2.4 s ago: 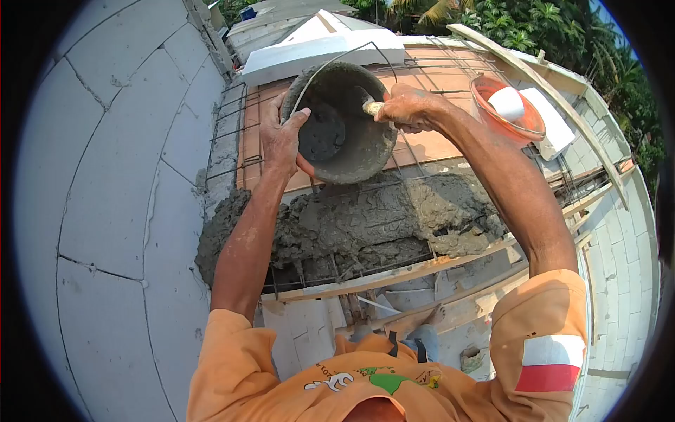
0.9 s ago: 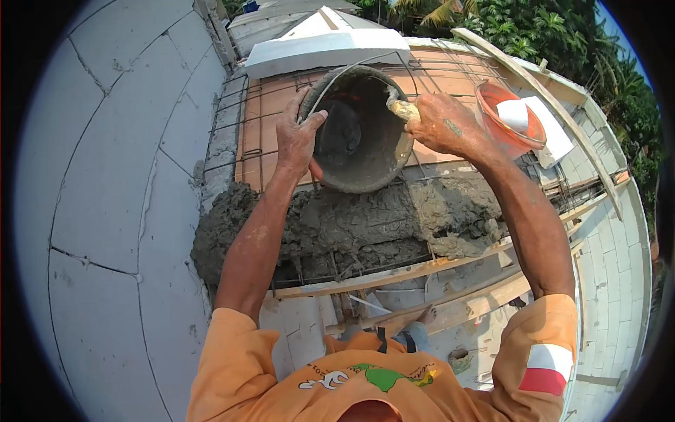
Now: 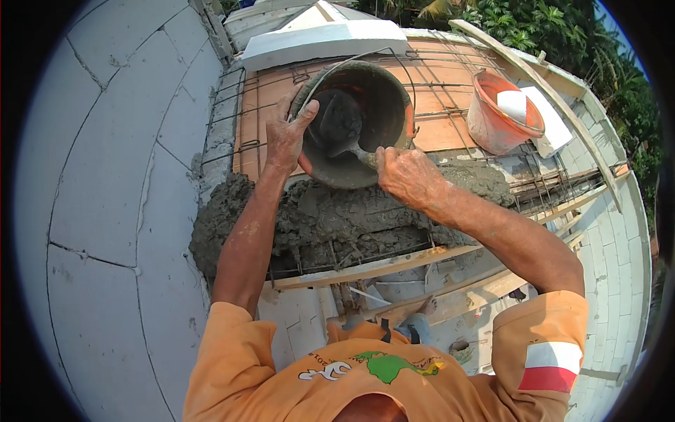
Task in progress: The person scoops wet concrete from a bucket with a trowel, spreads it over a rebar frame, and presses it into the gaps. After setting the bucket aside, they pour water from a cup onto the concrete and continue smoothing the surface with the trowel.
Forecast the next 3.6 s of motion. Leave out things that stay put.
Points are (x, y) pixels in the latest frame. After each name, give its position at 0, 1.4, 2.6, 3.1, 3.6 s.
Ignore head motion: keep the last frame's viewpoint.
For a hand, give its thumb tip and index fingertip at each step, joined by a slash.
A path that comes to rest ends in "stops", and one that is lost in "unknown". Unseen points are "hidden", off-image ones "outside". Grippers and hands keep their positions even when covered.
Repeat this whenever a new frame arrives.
concrete-coated bucket with wire handle: (351, 124) (303, 141) (159, 128) (127, 138) (120, 141)
metal trowel with wooden handle: (354, 148) (319, 169) (247, 188) (242, 185) (234, 176)
left hand: (316, 99)/(303, 84) (270, 126)/(256, 102) (100, 128)/(96, 116) (82, 148)/(82, 135) (75, 153)/(77, 138)
right hand: (392, 164)/(394, 153) (344, 174)/(337, 193) (281, 219)/(274, 189) (266, 193)/(265, 178) (264, 167)/(250, 156)

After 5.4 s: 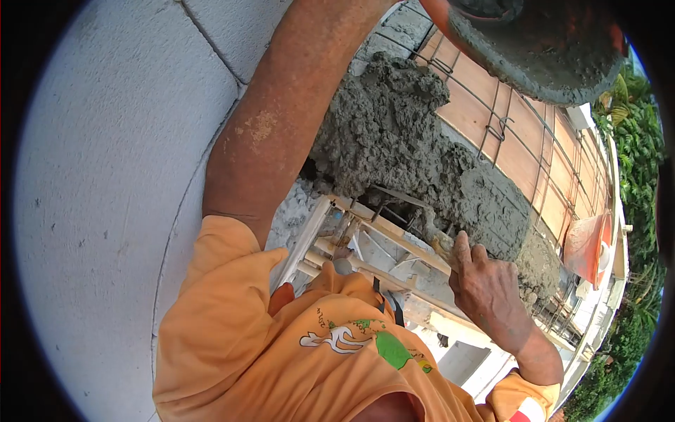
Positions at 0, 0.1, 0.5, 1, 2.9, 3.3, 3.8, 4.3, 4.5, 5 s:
concrete-coated bucket with wire handle: (527, 37) (527, 35) (525, 29) (523, 28) (519, 31) (515, 28) (521, 42) (539, 49) (529, 58) (527, 57)
metal trowel with wooden handle: (428, 219) (428, 219) (427, 215) (387, 208) (392, 205) (426, 182) (468, 164) (435, 200) (420, 220) (411, 223)

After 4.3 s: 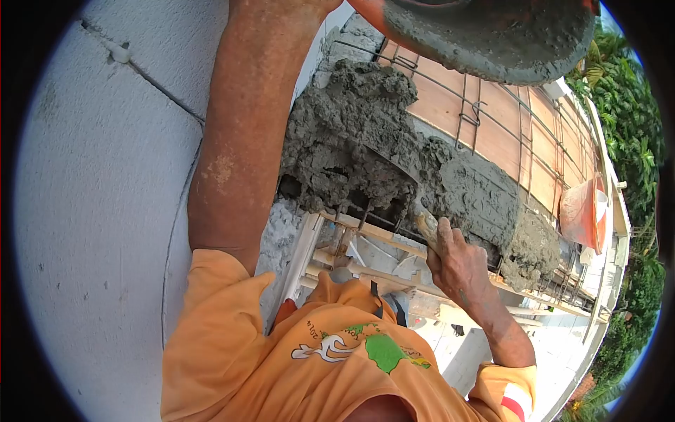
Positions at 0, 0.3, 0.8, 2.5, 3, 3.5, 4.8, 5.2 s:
concrete-coated bucket with wire handle: (485, 30) (477, 41) (476, 41) (466, 62) (463, 46) outside (461, 28) (457, 32)
metal trowel with wooden handle: (417, 198) (405, 221) (396, 225) (438, 208) (418, 219) (433, 124) (349, 191) (362, 166)
right hand: (434, 249)/(446, 218) (431, 268)/(438, 235) (420, 273)/(429, 236) (445, 260)/(457, 231) (434, 269)/(446, 238) (434, 157)/(447, 153) (389, 238)/(383, 205) (398, 230)/(393, 191)

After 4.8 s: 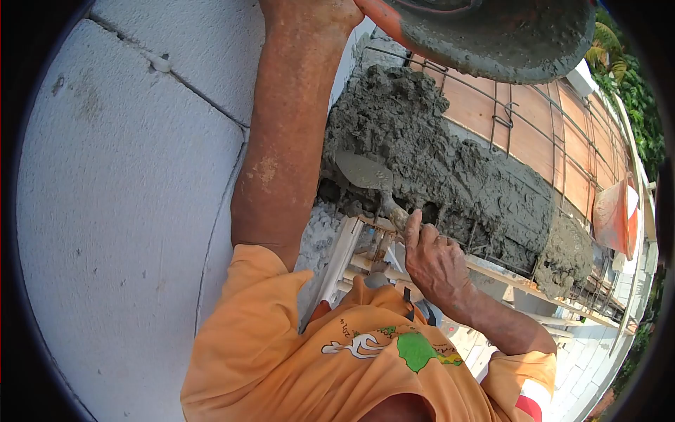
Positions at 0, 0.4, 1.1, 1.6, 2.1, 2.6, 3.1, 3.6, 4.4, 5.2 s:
concrete-coated bucket with wire handle: (480, 30) (477, 33) (466, 11) (463, 8) outside (460, 9) (458, 13) outside (473, 45) (427, 3)
metal trowel with wooden handle: (386, 194) (398, 169) (363, 157) (363, 152) (376, 157) (362, 156) (360, 151) (392, 144) (382, 201) (513, 196)
right hand: (425, 241)/(420, 208) (433, 233)/(429, 194) (412, 177)/(400, 175) (412, 150)/(412, 152) (447, 193)/(425, 165) (419, 190)/(415, 190) (414, 175)/(406, 170) (451, 168)/(443, 148) (427, 244)/(417, 207) (507, 251)/(528, 218)

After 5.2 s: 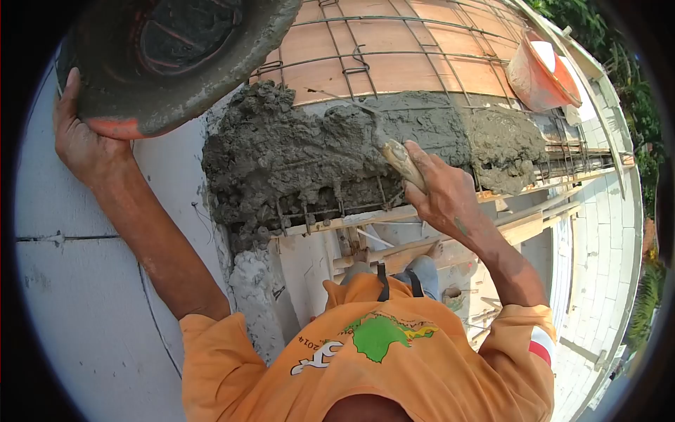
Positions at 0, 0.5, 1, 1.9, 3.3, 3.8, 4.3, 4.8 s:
concrete-coated bucket with wire handle: (174, 53) (175, 68) (184, 110) (190, 80) (209, 127) (258, 120) (291, 103) (330, 103)
metal trowel with wooden handle: (380, 133) (400, 200) (364, 202) (478, 179) (525, 194) (524, 224) (573, 170) (537, 164)
left hand: (77, 77)/(79, 65) (82, 79)/(83, 66) (64, 115)/(69, 82) (79, 86)/(85, 69) (131, 186)/(133, 168) (177, 156)/(175, 133) (205, 140)/(193, 116) (257, 127)/(241, 103)
right hand: (410, 187)/(410, 142) (443, 238)/(432, 196) (398, 231)/(395, 204) (522, 214)/(506, 182) (538, 237)/(543, 204) (530, 257)/(541, 231) (575, 206)/(583, 182) (536, 201)/(546, 178)

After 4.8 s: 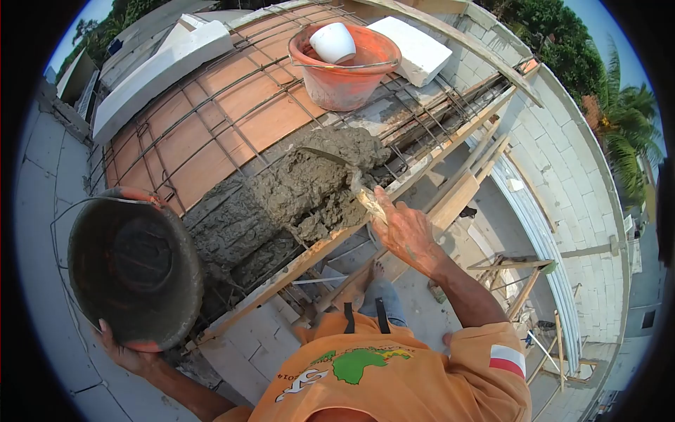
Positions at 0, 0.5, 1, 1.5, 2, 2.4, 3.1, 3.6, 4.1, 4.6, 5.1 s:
concrete-coated bucket with wire handle: (135, 269) (134, 291) (136, 279) (140, 274) (124, 305) (115, 325) (106, 325) (104, 332) (99, 336) (92, 347) (85, 345)
metal trowel with wooden handle: (356, 180) (356, 167) (351, 166) (412, 165) (314, 214) (261, 253) (286, 267) (261, 283) (251, 287) (208, 311) (201, 284)
left hand: (103, 319)/(96, 303) (105, 338)/(96, 321) (103, 327)/(93, 308) (103, 323)/(89, 303) (101, 365)/(88, 348) (101, 383)/(89, 368) (97, 386)/(85, 372) (95, 390)/(84, 375) (91, 389)/(78, 375) unknown
right hand: (375, 222)/(377, 187) (376, 211)/(377, 197) (376, 177)/(350, 181) (438, 186)/(411, 184) (336, 254)/(342, 225) (291, 288)/(293, 254) (323, 307)/(308, 273) (295, 286)/(274, 262) (286, 298)/(266, 274) (243, 331)/(218, 303) (231, 303)/(211, 276)

